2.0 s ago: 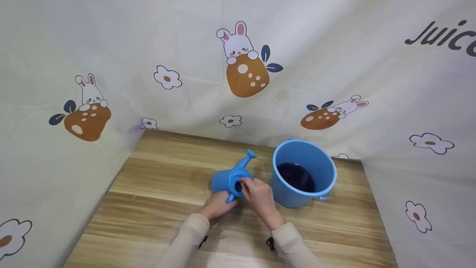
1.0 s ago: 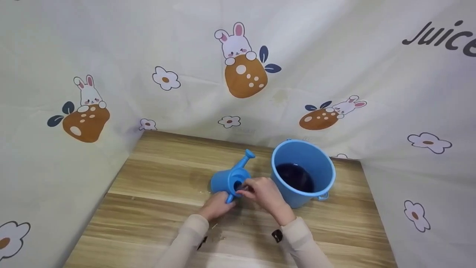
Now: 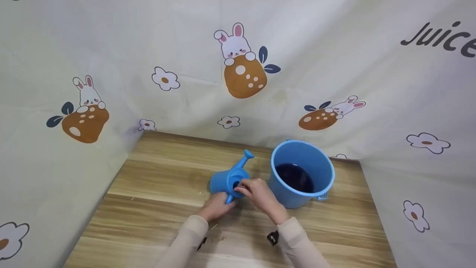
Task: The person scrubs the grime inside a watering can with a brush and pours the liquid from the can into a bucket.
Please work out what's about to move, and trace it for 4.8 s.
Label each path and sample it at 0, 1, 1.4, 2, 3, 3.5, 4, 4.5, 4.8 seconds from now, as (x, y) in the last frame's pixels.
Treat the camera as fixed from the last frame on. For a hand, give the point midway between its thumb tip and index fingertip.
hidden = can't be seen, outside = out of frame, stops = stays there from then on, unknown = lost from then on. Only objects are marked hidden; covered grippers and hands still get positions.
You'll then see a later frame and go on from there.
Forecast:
mauve scrubbing brush: (242, 185) (242, 185) (249, 183) (271, 193) (247, 200) stops
right hand: (235, 192) (245, 185) (255, 178) (274, 194) (245, 213) (255, 191) (282, 165) (312, 164) (319, 170)

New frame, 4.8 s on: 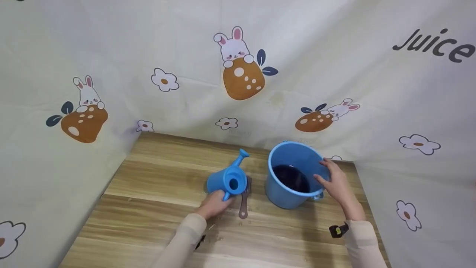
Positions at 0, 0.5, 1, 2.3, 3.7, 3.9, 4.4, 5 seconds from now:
small blue watering can: (226, 182) (228, 181) (234, 163) (279, 116) (305, 118) (306, 118) (309, 120) (310, 120)
left hand: (226, 203) (228, 202) (232, 184) (269, 143) (286, 142) stops

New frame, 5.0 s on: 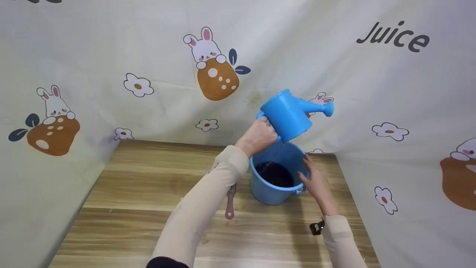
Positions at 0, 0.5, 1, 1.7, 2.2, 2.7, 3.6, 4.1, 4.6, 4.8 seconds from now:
small blue watering can: (286, 115) (288, 116) (290, 118) (292, 120) (295, 123) (296, 129) (297, 133) (295, 133) (290, 132) (288, 132)
left hand: (266, 137) (268, 135) (268, 136) (272, 144) (274, 144) (269, 142) (270, 144) (270, 145) (267, 147) (266, 148)

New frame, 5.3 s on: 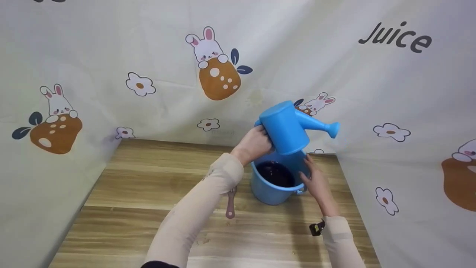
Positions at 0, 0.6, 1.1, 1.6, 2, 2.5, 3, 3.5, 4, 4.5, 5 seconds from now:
small blue watering can: (284, 128) (272, 123) (246, 126) (216, 140) (196, 154) (168, 161) (163, 167) (165, 171) (167, 172) (169, 174) (171, 176)
left hand: (266, 147) (260, 149) (243, 151) (216, 159) (197, 171) (177, 172) (180, 176) (186, 183) (185, 185) (189, 189) (191, 190)

